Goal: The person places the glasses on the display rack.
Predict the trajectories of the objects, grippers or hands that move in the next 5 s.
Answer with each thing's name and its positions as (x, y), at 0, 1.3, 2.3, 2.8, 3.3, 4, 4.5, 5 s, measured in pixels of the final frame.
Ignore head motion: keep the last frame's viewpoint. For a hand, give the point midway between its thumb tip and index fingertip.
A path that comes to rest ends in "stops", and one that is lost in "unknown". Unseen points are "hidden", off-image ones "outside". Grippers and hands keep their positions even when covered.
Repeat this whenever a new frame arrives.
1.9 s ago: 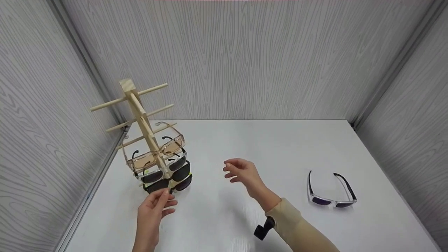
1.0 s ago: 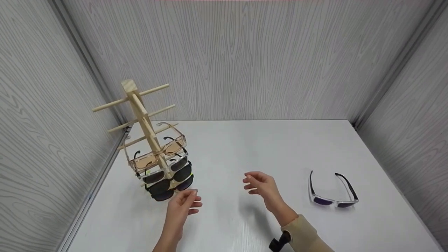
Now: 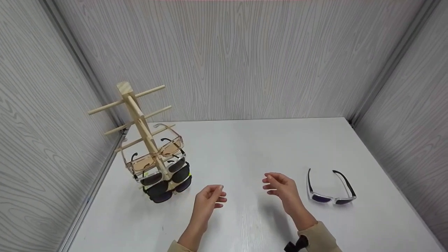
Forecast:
left hand: (219, 183) (252, 183) (280, 182) (294, 181) (302, 184) (306, 186) (310, 188) (310, 188)
right hand: (263, 172) (308, 181) (344, 191) (361, 198) (359, 194) (356, 193) (351, 192) (348, 193)

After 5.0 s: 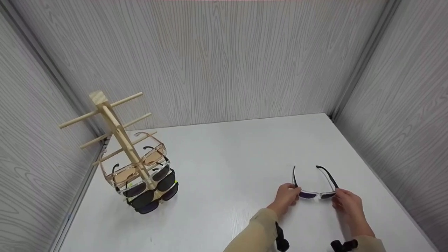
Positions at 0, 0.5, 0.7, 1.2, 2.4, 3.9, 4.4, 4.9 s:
clear-framed sunglasses with black arms and purple lenses: (318, 194) (317, 193) (316, 193) (313, 193) (297, 187) (268, 186) (258, 184) (249, 181)
left hand: (297, 185) (295, 182) (293, 182) (289, 182) (273, 177) (244, 179) (233, 178) (222, 176)
right hand: (333, 186) (332, 185) (332, 186) (327, 186) (310, 178) (282, 174) (272, 171) (262, 166)

